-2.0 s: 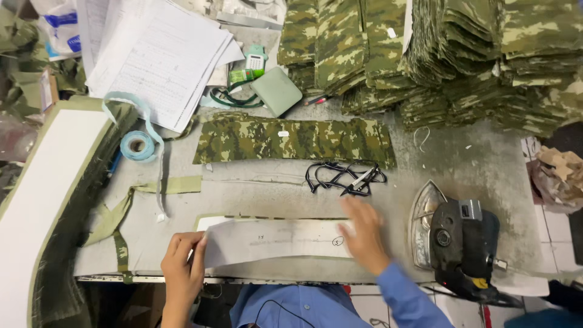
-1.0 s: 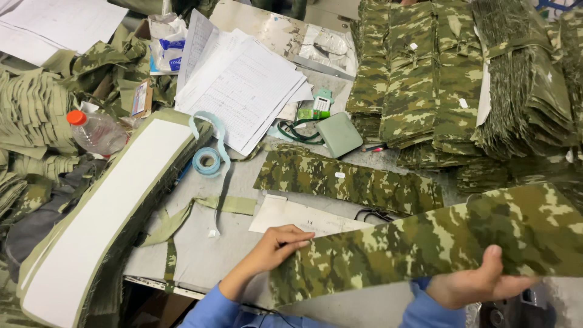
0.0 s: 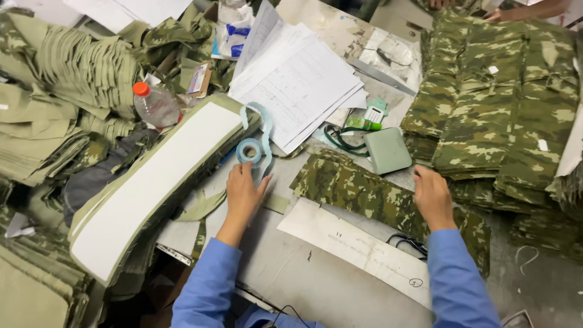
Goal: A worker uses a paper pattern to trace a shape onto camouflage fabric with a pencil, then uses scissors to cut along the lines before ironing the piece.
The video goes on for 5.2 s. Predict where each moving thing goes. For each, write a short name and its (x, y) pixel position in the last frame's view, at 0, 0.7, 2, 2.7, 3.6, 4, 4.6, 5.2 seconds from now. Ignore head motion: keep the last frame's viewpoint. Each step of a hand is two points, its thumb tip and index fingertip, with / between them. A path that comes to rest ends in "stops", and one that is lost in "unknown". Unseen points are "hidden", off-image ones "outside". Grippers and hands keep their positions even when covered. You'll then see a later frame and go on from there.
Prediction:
white paper pattern: (355, 246) (355, 246) (355, 246) (355, 246) (355, 246) (355, 246) (366, 294) (347, 295)
camouflage fabric piece: (148, 182) (148, 182) (148, 182) (154, 173) (261, 261) (340, 289) (344, 298) (344, 298)
light blue sticker strip: (266, 132) (291, 167) (246, 158) stops
blue pencil: (392, 203) (329, 262) (406, 209) (409, 212) (431, 186) stops
left hand: (268, 177)/(252, 164) (306, 235)/(311, 228) (149, 187)/(126, 182) (156, 185)/(123, 182) (291, 292)/(292, 280) (296, 246)/(295, 240) (274, 237)/(270, 233) (265, 246)/(262, 245)
right hand: (416, 175)/(417, 166) (311, 232)/(319, 232) (389, 196)/(393, 203) (393, 197)/(396, 204) (332, 309)/(359, 240) (386, 302)/(396, 291) outside/(455, 325) outside

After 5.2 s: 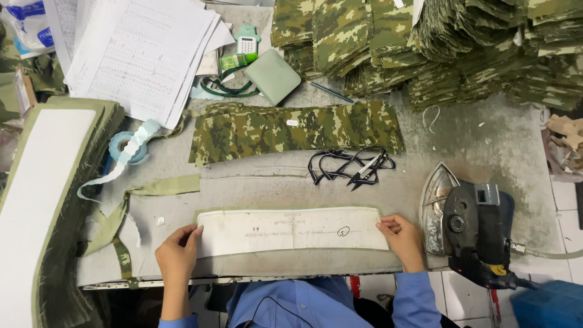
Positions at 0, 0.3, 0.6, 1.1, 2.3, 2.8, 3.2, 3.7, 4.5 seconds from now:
black thread scissors with cord: (366, 170) (366, 170) (374, 164) (312, 195) (218, 190) (212, 197) (237, 187) (366, 190) (364, 190)
left hand: (198, 229)/(197, 228) (200, 228)/(200, 227) (201, 227)/(201, 225) (202, 230)/(203, 226) (215, 233)/(221, 223) (214, 232)/(220, 223) (215, 233)/(220, 223) (326, 211)/(328, 203) (349, 206)/(348, 211)
right hand: (378, 226)/(380, 223) (384, 184)/(370, 173) (393, 163)/(392, 153) (340, 185)/(333, 182) (227, 200)/(239, 179) (223, 208)/(229, 186) (244, 196)/(256, 173) (361, 204)/(369, 182) (359, 206)/(363, 185)

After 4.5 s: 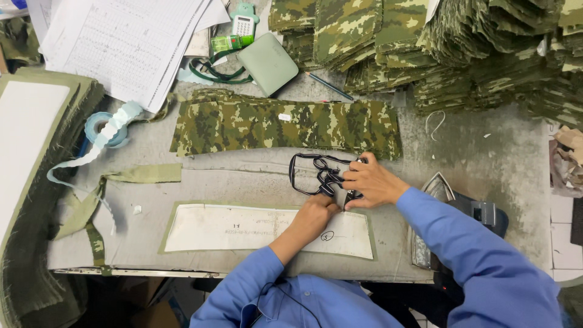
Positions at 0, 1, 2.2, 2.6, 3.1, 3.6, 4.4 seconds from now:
white paper pattern: (271, 229) (271, 229) (271, 229) (271, 229) (271, 229) (271, 229) (263, 239)
black thread scissors with cord: (352, 194) (356, 178) stops
steam iron: (451, 219) (450, 241) (312, 235) (252, 224) (227, 219) (235, 240) (461, 243)
left hand: (335, 208)/(334, 213) (326, 217)/(334, 211) (249, 216)/(258, 212) (211, 215)/(223, 209) (200, 218)/(199, 209) (202, 224)/(200, 207) (174, 242)/(178, 241)
right hand: (344, 210)/(352, 188) (460, 215)/(488, 194) (309, 234)/(308, 209) (247, 226)/(245, 200) (227, 228)/(226, 201) (237, 244)/(238, 218) (332, 221)/(336, 201)

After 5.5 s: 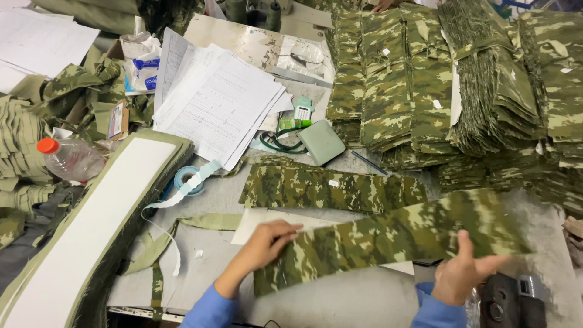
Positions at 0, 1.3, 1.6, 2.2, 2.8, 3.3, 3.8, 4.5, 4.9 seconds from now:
camouflage fabric piece: (387, 239) (333, 191) stops
light blue sticker strip: (188, 187) (200, 187) (232, 248) (301, 259) (277, 240) (184, 157) (196, 140) stops
blue pencil: (368, 162) hidden (339, 262) (343, 259) (344, 201) (380, 191) (361, 197) (365, 198) (382, 195)
left hand: (295, 237)/(303, 226) (185, 202)/(183, 202) (272, 243)/(276, 227) (306, 262)/(314, 252) (281, 243)/(281, 226) (191, 175)/(173, 162) (110, 218)/(76, 218) (119, 213)/(75, 216) (109, 214)/(58, 207)
right hand: (464, 234)/(511, 257) (372, 185)/(367, 166) (323, 242)/(317, 254) (314, 256)/(315, 252) (338, 203)/(336, 194) (373, 180)/(359, 194) (341, 190)/(347, 195) (345, 188)/(350, 193) (358, 186)/(361, 185)

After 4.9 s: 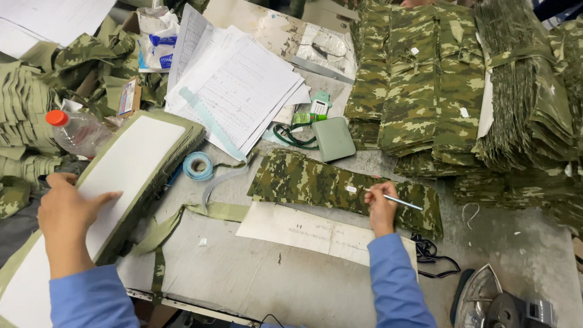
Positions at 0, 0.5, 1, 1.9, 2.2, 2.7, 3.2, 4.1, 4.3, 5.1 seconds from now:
white paper pattern: (328, 236) (328, 236) (329, 238) (304, 290) stops
camouflage fabric piece: (96, 205) (283, 316) (305, 293) stops
blue pencil: (396, 200) (388, 176) stops
black thread scissors with cord: (424, 250) (424, 250) (424, 250) (424, 250) (405, 253) (352, 240) (246, 234) (251, 236) (252, 236) (386, 266)
left hand: (119, 194)/(68, 182) (289, 323)/(288, 303) (250, 217)/(245, 211) (219, 264)/(215, 262) (219, 262)/(217, 260) (222, 263)/(223, 259) (242, 271)/(245, 261) (242, 270)/(245, 260) (242, 269)/(246, 260) (291, 266)/(291, 265)
right hand: (373, 189)/(376, 189) (332, 313)/(334, 307) (410, 262)/(414, 252) (416, 295)/(408, 283) (418, 259)/(408, 242) (361, 238)/(356, 234) (249, 245)/(261, 225) (250, 246)/(260, 225) (250, 246)/(261, 226) (379, 277)/(389, 259)

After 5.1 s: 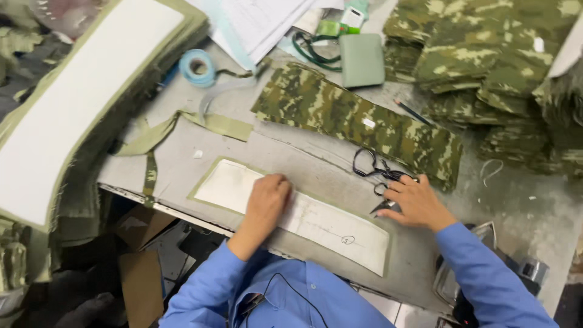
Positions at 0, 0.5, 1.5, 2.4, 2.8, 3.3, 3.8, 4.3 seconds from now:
black thread scissors with cord: (386, 205) (381, 209) (392, 194) stops
steam iron: (483, 269) (483, 269) (464, 276) (332, 212) (295, 189) (269, 176) (316, 220) (486, 282)
left hand: (287, 190)/(287, 189) (362, 214)/(359, 218) (358, 224)/(358, 221) (273, 193)/(284, 187) (250, 175)/(256, 163) (235, 179)/(231, 170) (246, 186)/(248, 173) (218, 176)/(211, 167)
right hand: (376, 214)/(390, 200) (371, 219)/(383, 202) (459, 268)/(477, 253) (323, 220)/(334, 196) (287, 203)/(299, 178) (255, 196)/(267, 167) (304, 218)/(310, 198) (513, 257)/(543, 256)

